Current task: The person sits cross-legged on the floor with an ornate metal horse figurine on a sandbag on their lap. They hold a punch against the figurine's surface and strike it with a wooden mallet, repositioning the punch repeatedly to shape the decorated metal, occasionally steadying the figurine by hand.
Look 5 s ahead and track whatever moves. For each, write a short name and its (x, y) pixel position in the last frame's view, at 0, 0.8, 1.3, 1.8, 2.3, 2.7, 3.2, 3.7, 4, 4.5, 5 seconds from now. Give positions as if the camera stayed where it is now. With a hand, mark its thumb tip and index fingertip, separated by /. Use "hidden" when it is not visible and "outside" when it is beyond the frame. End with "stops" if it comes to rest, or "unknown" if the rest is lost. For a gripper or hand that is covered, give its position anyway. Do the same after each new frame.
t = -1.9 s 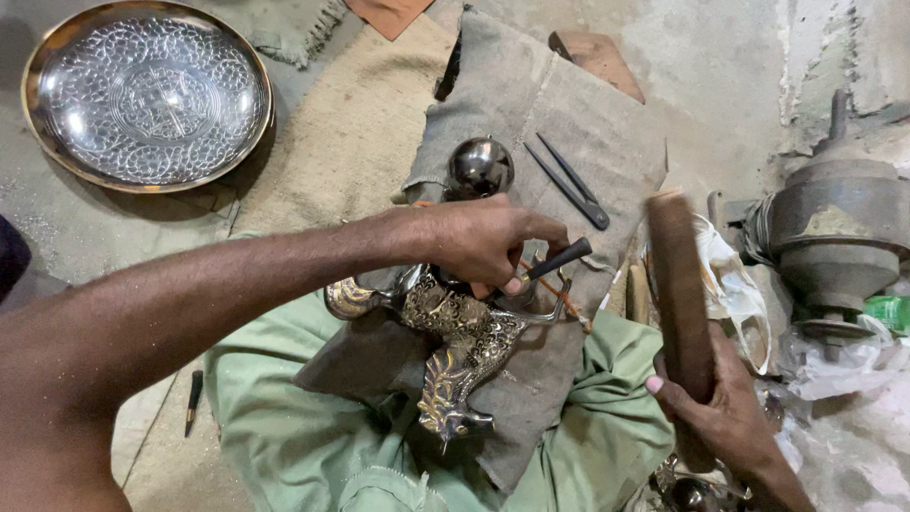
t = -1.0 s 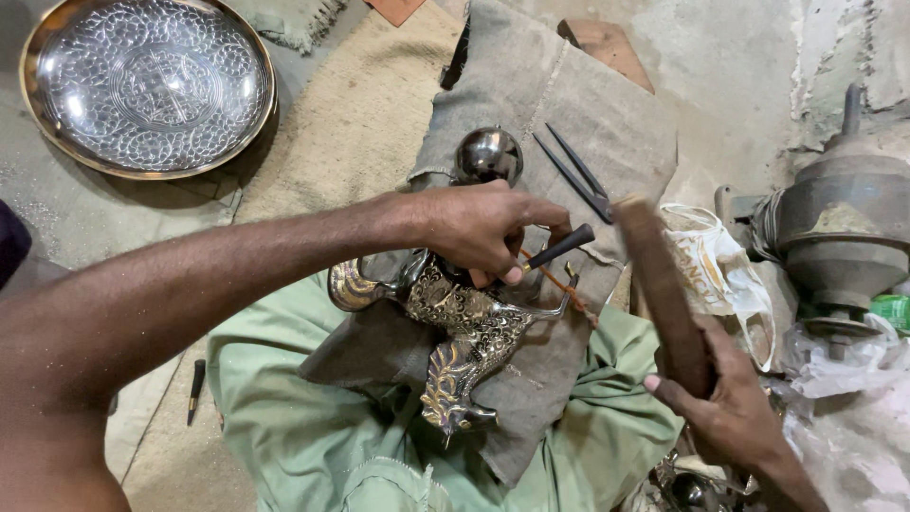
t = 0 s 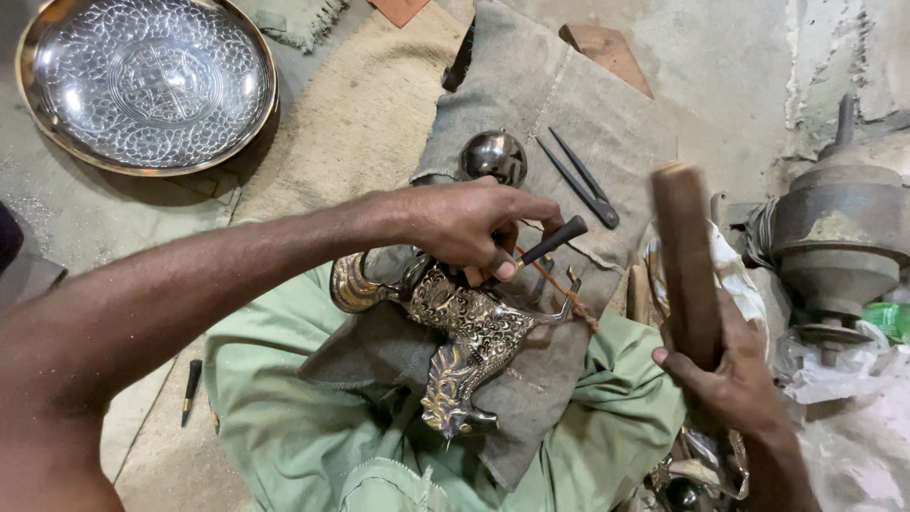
ornate metal horse figurine: (462, 311) (462, 311) (462, 311) (462, 311) (462, 311) (462, 311) (462, 311) (476, 278) (457, 260) (445, 252) (452, 243)
dark metal punch: (552, 242) (540, 236) (539, 236) (535, 236) (534, 236) (533, 245) (267, 223) (298, 179) (324, 136) (310, 150) (337, 75)
wooden mallet stick: (690, 284) (697, 268) (649, 286) (696, 277) (662, 293) (644, 312) (545, 503) stops
orange cord: (556, 283) (556, 283) (556, 283) (556, 283) (556, 283) (556, 283) (556, 283) (556, 283) (556, 283) (520, 223) (538, 196)
left hand: (508, 274)/(556, 226) (501, 270)/(540, 231) (496, 270)/(535, 236) (495, 268)/(537, 227) (492, 268)/(523, 233) (489, 273)/(540, 241) (280, 250)/(295, 259) (359, 233)/(324, 215) (385, 131)/(376, 145) (351, 129)/(356, 149) (398, 79)/(380, 101)
right hand: (659, 353)/(689, 283) (666, 343)/(692, 269) (654, 367)/(665, 300) (662, 352)/(689, 295) (655, 368)/(676, 312) (645, 390)/(670, 338) (586, 422)/(601, 400) (486, 405)/(470, 367) (510, 372)/(514, 345) (545, 266)/(544, 252) (588, 279)/(590, 275)

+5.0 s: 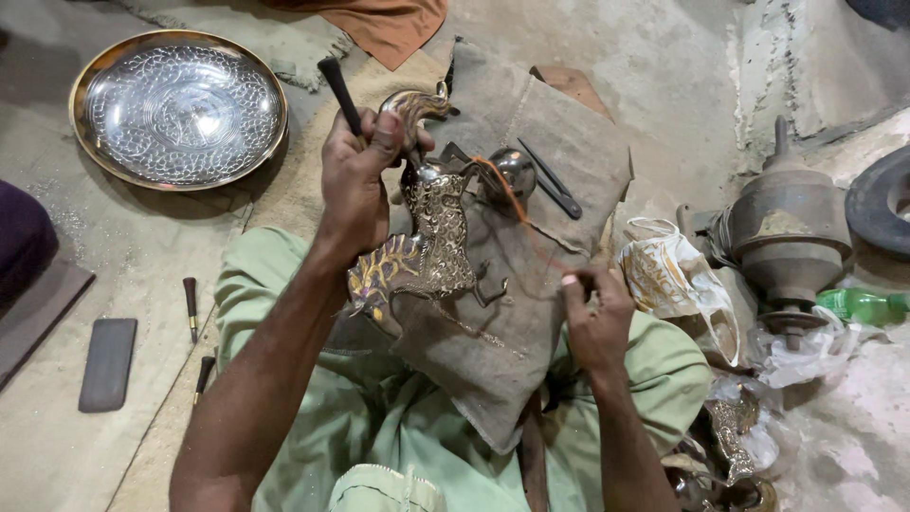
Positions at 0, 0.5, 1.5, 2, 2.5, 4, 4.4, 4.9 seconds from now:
ornate metal horse figurine: (439, 232) (420, 236) (463, 280) (463, 279) (462, 280) (482, 288) stops
dark metal punch: (343, 97) (588, 122) (411, 103) (412, 125) (394, 157) (442, 310) stops
wooden mallet stick: (532, 458) (532, 458) (532, 458) (532, 458) (532, 458) (695, 254) (592, 214) (561, 251)
orange cord: (518, 206) (500, 200) (462, 188) (443, 230) (447, 239) (490, 254) stops
left hand: (392, 98)/(377, 118) (555, 209)/(543, 171) (446, 157)/(418, 135) (440, 185)/(415, 148) (413, 204)/(390, 180) (449, 339)/(447, 293) (446, 333)/(437, 286) (446, 337)/(432, 312)
right hand: (566, 278)/(569, 276) (591, 182)/(582, 168) (511, 223)/(510, 199) (494, 253)/(503, 218) (497, 256)/(507, 219) (647, 341)/(658, 310) (603, 291)/(608, 266) (651, 259)/(638, 247)

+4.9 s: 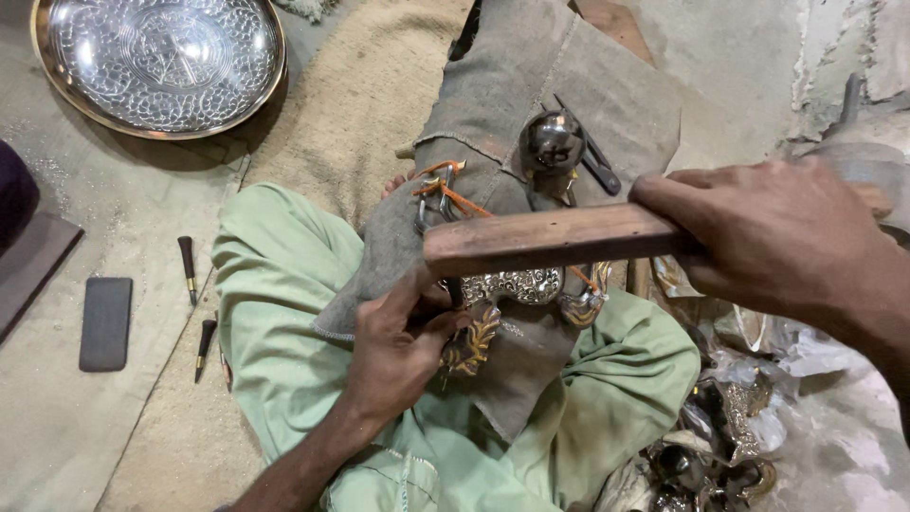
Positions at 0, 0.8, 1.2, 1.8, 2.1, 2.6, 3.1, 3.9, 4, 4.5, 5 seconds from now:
dark metal punch: (454, 290) (453, 286) (458, 283) (459, 290) (462, 289) (465, 298) (466, 296) (473, 271) (473, 271) (459, 277) (453, 268)
wooden mallet stick: (597, 236) (590, 178) (582, 207) (597, 238) (607, 181) (597, 253) (615, 253) (652, 252) (665, 206) (592, 249) (588, 214)
left hand: (459, 313)/(445, 288) (453, 317)/(449, 265) (463, 324)/(459, 266) (459, 323)/(453, 269) (459, 326)/(460, 270) (458, 325)/(466, 271) (445, 328)/(469, 279) (463, 301)/(477, 243) (457, 304)/(479, 243) (456, 306)/(452, 244) (460, 302)/(449, 247)
right hand: (690, 241)/(676, 225) (653, 236)/(651, 194) (656, 236)/(647, 210) (691, 258)/(651, 216) (653, 261)/(645, 234) (670, 281)/(657, 251) (660, 293)/(676, 263) (658, 301)/(683, 231) (638, 278)/(661, 220) (646, 279)/(624, 220) (623, 263)/(615, 200)

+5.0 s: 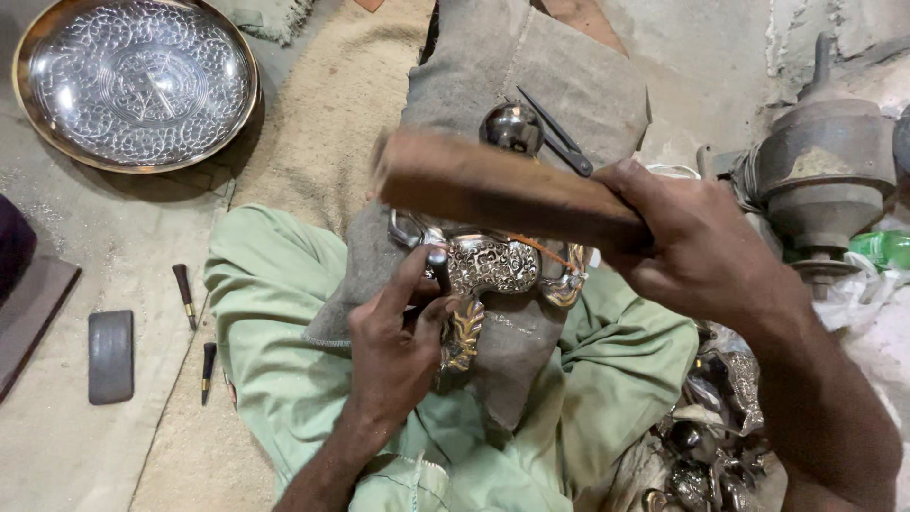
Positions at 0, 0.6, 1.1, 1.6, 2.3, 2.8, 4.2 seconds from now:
dark metal punch: (438, 267) (427, 273) (431, 289) (423, 277) (423, 281) (429, 301) (472, 247)
wooden mallet stick: (533, 196) (542, 207) (571, 243) (546, 225) (538, 176) (564, 246) (586, 222)
left hand: (449, 300)/(431, 247) (444, 306)/(425, 255) (443, 307)/(428, 256) (445, 308)/(417, 255) (446, 315)/(421, 259) (444, 315)/(431, 287) (456, 271)/(476, 205)
right hand: (602, 244)/(587, 184) (626, 239)/(607, 195) (660, 257)/(629, 215) (634, 241)/(612, 198) (633, 250)/(615, 193) (624, 255)/(591, 200) (648, 251)/(638, 203)

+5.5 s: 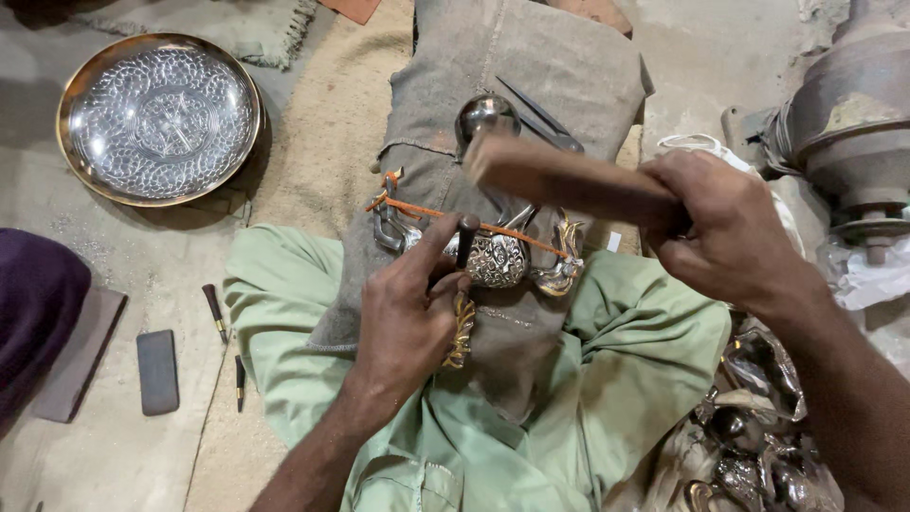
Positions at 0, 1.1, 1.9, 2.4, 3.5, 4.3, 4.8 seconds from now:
dark metal punch: (465, 243) (466, 254) (466, 252) (462, 266) (462, 264) (458, 255) (483, 238)
wooden mallet stick: (590, 185) (591, 208) (567, 185) (545, 224) (542, 221) (546, 195) (690, 211)
left hand: (461, 278)/(463, 213) (458, 281)/(453, 213) (454, 286)/(455, 223) (465, 285)/(452, 231) (454, 281)/(452, 247) (453, 291)/(445, 229) (475, 271)/(489, 211)
right hand: (648, 225)/(638, 179) (655, 221)/(638, 180) (639, 246)/(625, 188) (620, 237)/(601, 196) (639, 242)/(600, 197) (616, 231)/(597, 186) (561, 303)/(581, 283)

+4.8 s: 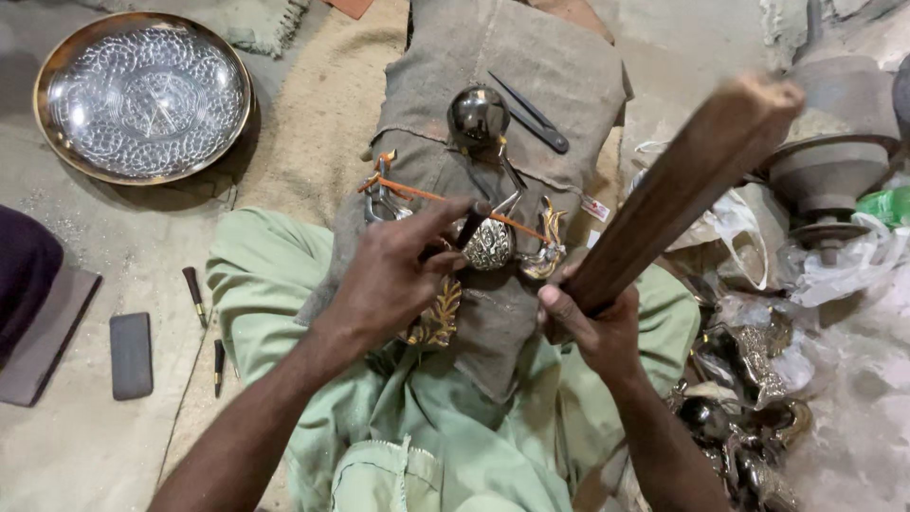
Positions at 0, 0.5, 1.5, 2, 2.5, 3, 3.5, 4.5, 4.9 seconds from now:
dark metal punch: (471, 225) (460, 234) (448, 240) (446, 243) (439, 246) (430, 264) (421, 260) (407, 275) (404, 280)
wooden mallet stick: (665, 206) (526, 211) (515, 209) (499, 205) (501, 198) (499, 222) (480, 179) (452, 208) (432, 217)
left hand: (461, 257)/(477, 198) (442, 252)/(463, 212) (446, 259)/(437, 222) (437, 272)/(437, 226) (437, 275)/(429, 222) (436, 279)/(422, 242) (435, 286)/(414, 235) (431, 298)/(403, 252) (434, 304)/(403, 261)
right hand: (543, 294)/(563, 275) (579, 255)/(587, 206) (603, 256)/(575, 187) (592, 245)/(568, 182) (592, 235)/(563, 181) (589, 227)/(557, 194) (588, 212)/(565, 181) (582, 214)/(555, 189) (572, 210)/(534, 191)

